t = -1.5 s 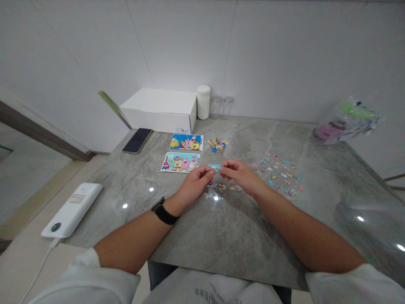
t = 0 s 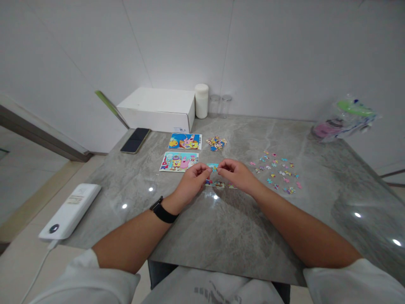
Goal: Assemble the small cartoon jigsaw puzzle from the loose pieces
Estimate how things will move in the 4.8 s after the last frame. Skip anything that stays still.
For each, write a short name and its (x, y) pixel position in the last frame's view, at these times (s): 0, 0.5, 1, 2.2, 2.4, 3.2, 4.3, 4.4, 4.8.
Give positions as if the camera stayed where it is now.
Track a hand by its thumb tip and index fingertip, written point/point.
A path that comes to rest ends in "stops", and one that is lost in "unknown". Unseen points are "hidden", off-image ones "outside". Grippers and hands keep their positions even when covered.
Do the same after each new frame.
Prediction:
teal and yellow puzzle piece: (215, 171) (215, 171) (226, 165) (236, 160) (252, 147) (283, 141) hidden hidden hidden
pink puzzle piece: (252, 164) (252, 164) (252, 164) (252, 164) (252, 164) (252, 164) (253, 163) (253, 162) (244, 157)
left hand: (213, 170)/(210, 173) (214, 170)/(211, 176) (203, 166)/(206, 163) (217, 186)/(222, 179) (219, 187)/(222, 179) (216, 176)/(214, 179) (244, 207)/(227, 210) (243, 203)/(226, 208) (233, 169)/(227, 173)
right hand: (217, 170)/(218, 173) (219, 175)/(216, 171) (230, 167)/(228, 164) (237, 161)/(235, 158) (254, 149)/(252, 148) (284, 142)/(280, 142) (255, 164)/(254, 164) (252, 163)/(253, 164) (240, 158)/(243, 160)

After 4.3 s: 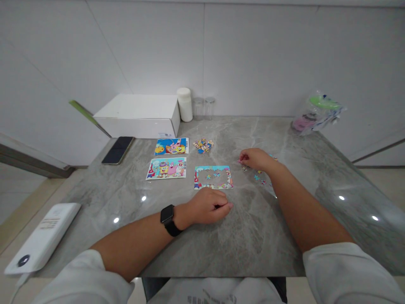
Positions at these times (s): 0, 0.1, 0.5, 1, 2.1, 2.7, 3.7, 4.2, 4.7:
pink puzzle piece: (240, 161) (240, 161) (227, 158) (216, 166) (217, 169) (220, 171) (217, 173) (218, 174) (221, 176)
left hand: (232, 207)/(216, 212) (231, 204)/(215, 210) (218, 171)/(214, 175) (217, 169)/(213, 174) (218, 171)/(214, 176) (220, 173)/(216, 178) (218, 170)/(215, 175) (218, 172)/(215, 177) (231, 208)/(233, 202)
right hand: (242, 162)/(241, 162) (240, 162)/(240, 163) (224, 159)/(228, 160) (215, 169)/(221, 169) (218, 169)/(220, 169) (219, 167)/(222, 169) (218, 175)/(220, 172) (217, 175)/(218, 172) (223, 176)/(222, 174)

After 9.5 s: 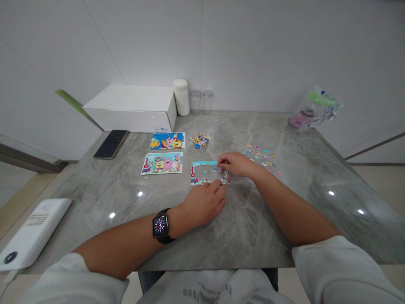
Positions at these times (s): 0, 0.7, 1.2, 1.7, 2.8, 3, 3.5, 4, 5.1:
pink puzzle piece: (220, 169) (220, 169) (223, 163) (227, 160) hidden hidden hidden hidden hidden
light blue puzzle piece: hidden hidden hidden hidden hidden hidden (247, 168) (231, 160) (206, 157)
left hand: (225, 201)/(223, 193) (223, 191)/(217, 178) (221, 189)/(215, 176) (224, 197)/(224, 183) (227, 208)/(220, 210) (229, 210)/(218, 211) (229, 212)/(218, 212) (223, 193)/(221, 196) (202, 157)/(201, 161)
right hand: (221, 166)/(218, 168) (221, 166)/(219, 168) (224, 163)/(220, 163) (228, 159)/(226, 160) (255, 176)/(254, 171) (254, 177)/(252, 171) (251, 174)/(248, 170) (233, 161)/(232, 161) (212, 157)/(210, 155)

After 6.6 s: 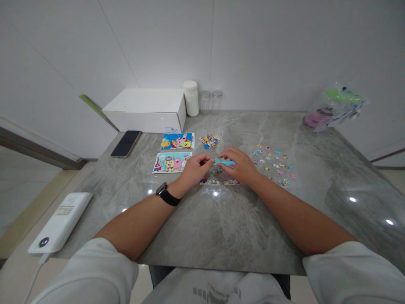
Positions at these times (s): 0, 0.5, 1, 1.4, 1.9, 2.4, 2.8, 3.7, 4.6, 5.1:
light blue puzzle piece: (217, 160) (221, 159) (233, 162) (229, 165) (228, 167) stops
left hand: (215, 161)/(213, 165) (218, 162)/(218, 166) (222, 178)/(225, 171) (229, 185)/(230, 176) (229, 186)/(230, 177) (230, 188)/(231, 178) (229, 188)/(231, 178) (228, 187)/(230, 178) stops
right hand: (220, 164)/(217, 161) (224, 162)/(222, 158) (236, 165)/(234, 162) (231, 168)/(229, 165) (231, 169)/(229, 165) (232, 169)/(229, 167) stops

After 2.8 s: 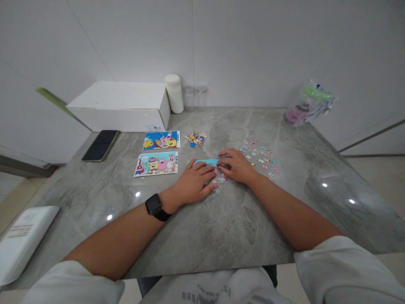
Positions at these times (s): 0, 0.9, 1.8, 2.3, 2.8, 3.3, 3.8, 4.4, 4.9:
left hand: (217, 187)/(218, 176) (216, 185)/(218, 176) (215, 185)/(218, 176) (215, 184)/(218, 174) (215, 183)/(217, 174) (208, 174)/(207, 166) (208, 174)/(207, 166) (195, 175)/(197, 161) (188, 185)/(190, 170)
right hand: (219, 167)/(217, 166) (220, 167)/(217, 167) (219, 170)/(219, 169) (218, 168)/(218, 168) (219, 168)/(216, 166) (221, 164)/(218, 162) (221, 165)/(218, 162) (230, 161)/(225, 158) (225, 184)/(220, 182)

